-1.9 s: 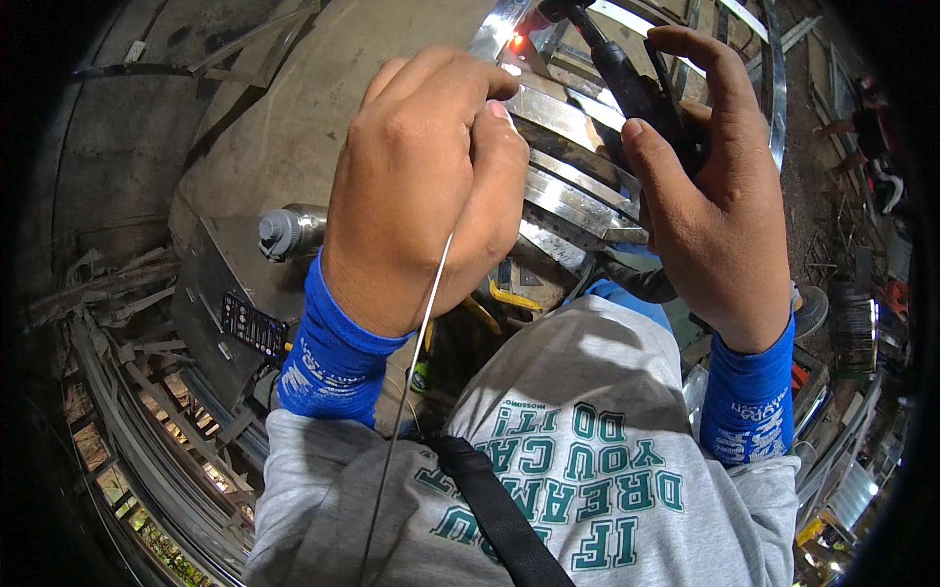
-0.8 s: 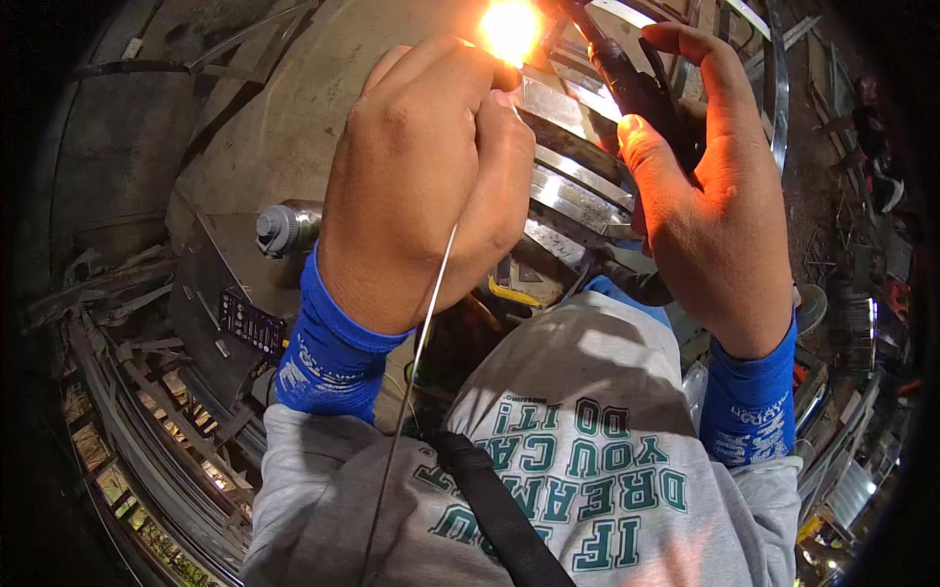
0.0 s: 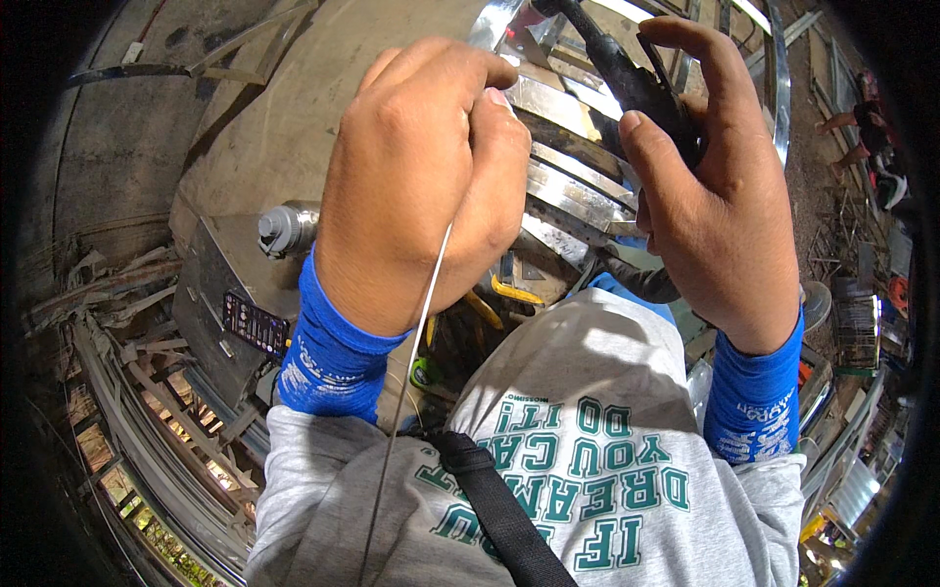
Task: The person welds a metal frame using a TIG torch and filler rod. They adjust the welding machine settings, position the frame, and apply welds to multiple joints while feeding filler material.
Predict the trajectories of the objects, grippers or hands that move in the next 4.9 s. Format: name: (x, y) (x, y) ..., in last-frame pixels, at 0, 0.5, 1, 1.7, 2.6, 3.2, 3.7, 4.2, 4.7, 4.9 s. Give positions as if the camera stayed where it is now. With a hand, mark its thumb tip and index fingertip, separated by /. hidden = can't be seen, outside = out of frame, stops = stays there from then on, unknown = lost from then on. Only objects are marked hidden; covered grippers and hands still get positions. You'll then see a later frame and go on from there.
black TIG torch with pink nozzle: (629, 82) (634, 84) (634, 84) (631, 87) (821, 183) (838, 188) hidden outside outside outside
thin metal filler rod: (433, 283) (436, 288) (438, 284) (436, 287) (232, 211) (235, 326) (341, 424) (466, 433) (443, 435) (421, 433)
left hand: (489, 96)/(501, 72) (488, 101)/(501, 75) (496, 97)/(508, 72) (497, 100)/(504, 73) (355, 27)/(386, 27) (231, 167)/(253, 174) (282, 349)/(293, 315) (365, 354)/(373, 310) (354, 374)/(353, 326) (347, 392)/(341, 341)
right hand: (626, 120)/(636, 27) (619, 118)/(635, 23) (632, 122)/(646, 36) (638, 130)/(652, 31) (818, 230)/(846, 178) (841, 194)/(823, 165) outside outside outside outside

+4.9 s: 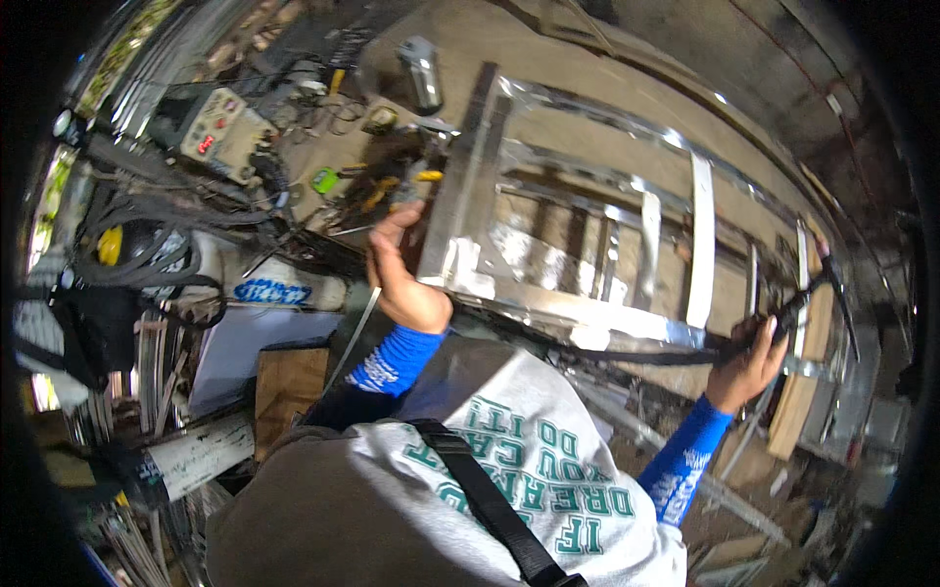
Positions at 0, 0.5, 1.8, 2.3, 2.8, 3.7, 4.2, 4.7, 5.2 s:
black TIG torch with pink nozzle: (778, 320) (770, 274) (773, 298) (760, 281) (666, 152) (597, 181) (592, 180) (588, 181) (583, 185)
thin metal filler rod: (360, 326) (332, 255) (366, 254) (341, 288) (416, 367) (428, 359) stops
left hand: (368, 237)/(411, 208) (368, 148)/(413, 135) (405, 153)/(442, 143) (366, 153)/(387, 137) (456, 246)/(457, 203) (472, 239)/(482, 204) stops
right hand: (769, 323)/(768, 315) (756, 277)/(748, 280) (751, 300)/(755, 296) (736, 298)/(750, 281) (667, 193)/(703, 134) (609, 210)/(612, 151) (606, 211)/(606, 151) (602, 214)/(605, 155) (595, 220)/(600, 163)

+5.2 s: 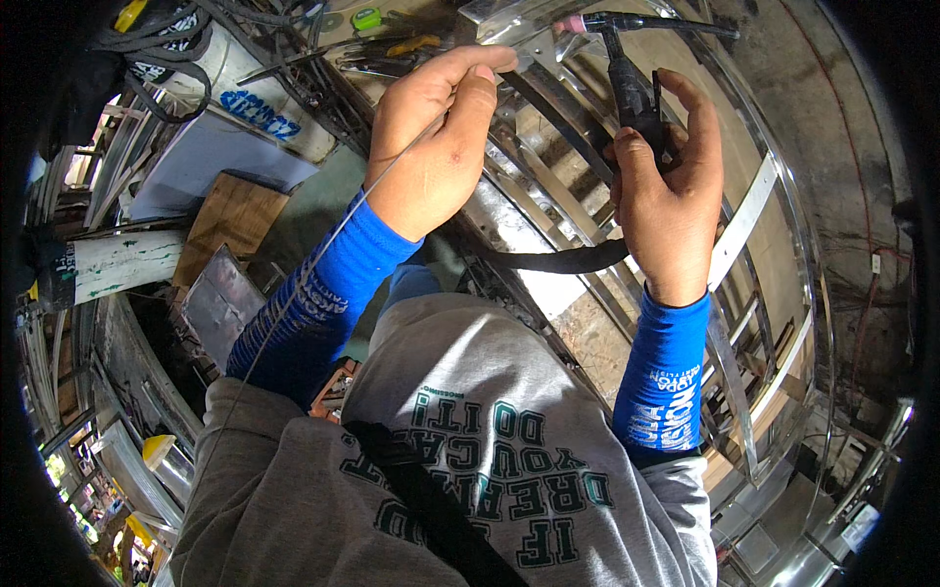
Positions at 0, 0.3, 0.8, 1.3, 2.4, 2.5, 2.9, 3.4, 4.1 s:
black TIG torch with pink nozzle: (630, 94) (629, 93) (636, 94) (634, 92) (629, 86) (628, 86) (659, 98) (636, 88) (632, 85)
thin metal filler rod: (364, 195) (367, 196) (346, 171) (360, 196) (353, 199) (354, 200) (336, 203) (353, 201) (351, 198)
left hand: (485, 72)/(512, 60) (484, 73)/(511, 58) (491, 56)/(507, 49) (481, 72)/(505, 61) (476, 63)/(502, 49) (477, 67)/(499, 50) (470, 90)/(477, 69) (476, 65)/(501, 51) (477, 63)/(503, 48)
right hand: (628, 136)/(658, 82) (628, 136)/(659, 84) (619, 126)/(657, 76) (634, 135)/(662, 87) (631, 130)/(666, 72) (631, 130)/(666, 70) (641, 133)/(669, 79) (633, 132)/(669, 74) (632, 127)/(668, 67)

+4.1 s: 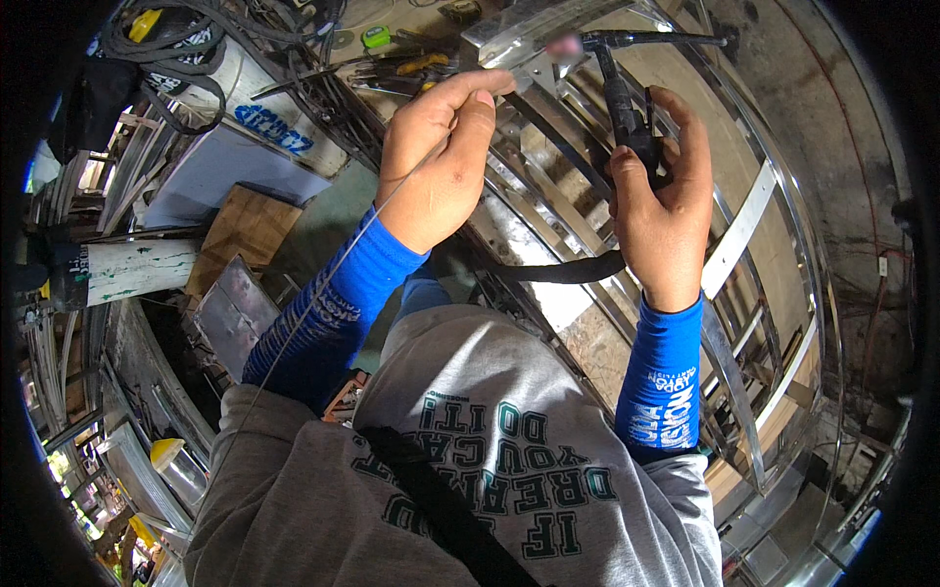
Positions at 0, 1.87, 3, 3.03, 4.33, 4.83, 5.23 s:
black TIG torch with pink nozzle: (624, 110) (653, 140) (623, 112) (622, 113) (628, 111) (624, 111) (644, 125)
thin metal filler rod: (373, 216) (329, 220) (363, 218) stops

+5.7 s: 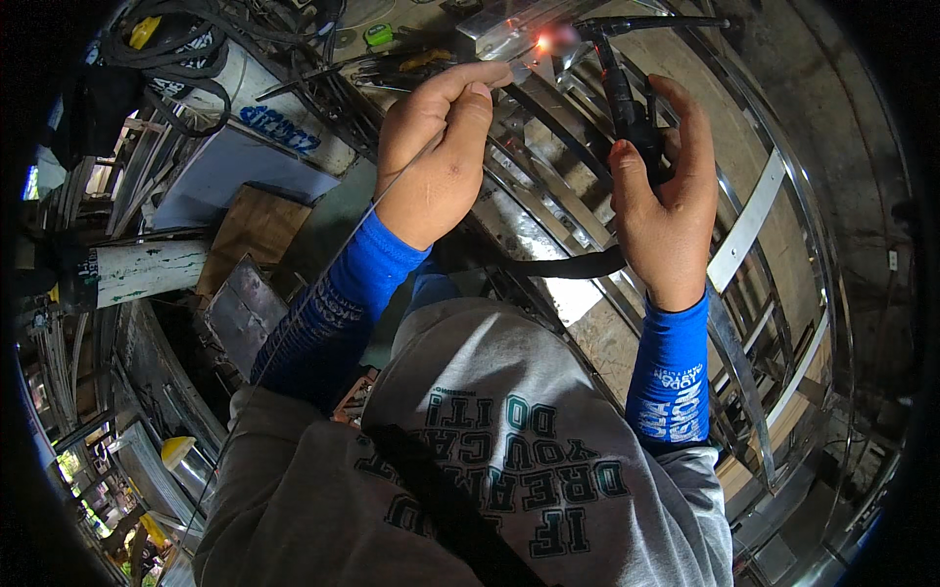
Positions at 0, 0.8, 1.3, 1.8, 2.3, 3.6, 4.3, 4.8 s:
black TIG torch with pink nozzle: (623, 103) (646, 122) (620, 104) (618, 104) (615, 106) (632, 129) (617, 106) (615, 104)
thin metal filler rod: (372, 208) (371, 213) (373, 214) (374, 212) (374, 211) (326, 231) (375, 213) (375, 215)
left hand: (478, 87)/(503, 70) (478, 104)/(493, 86) (479, 86)/(504, 69) (483, 87)/(506, 72) (482, 88)/(506, 72) (488, 73)/(501, 64) (478, 87)/(504, 73) (481, 88)/(503, 73)

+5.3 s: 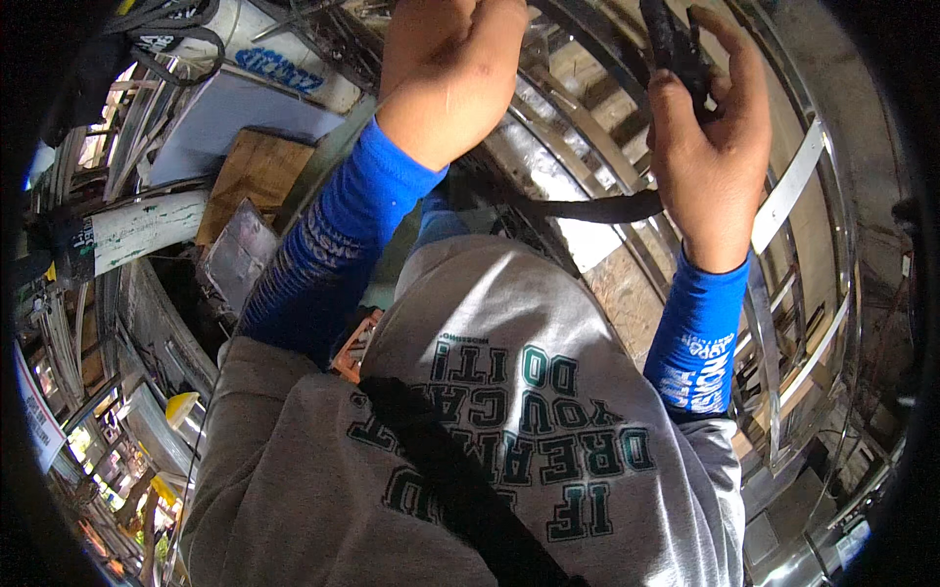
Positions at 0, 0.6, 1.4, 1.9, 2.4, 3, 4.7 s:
black TIG torch with pink nozzle: (670, 41) (675, 46) (661, 40) (668, 41) (663, 43) (678, 64) (702, 78)
thin metal filler rod: (331, 164) (370, 142) (381, 145) (383, 142) (380, 148) (321, 150) (329, 193)
right hand: (667, 85)/(702, 25) (670, 90)/(707, 32) (664, 90)/(696, 29) (665, 95)/(704, 37) (665, 96)/(702, 32) (670, 92)/(727, 19) (656, 97)/(685, 16)

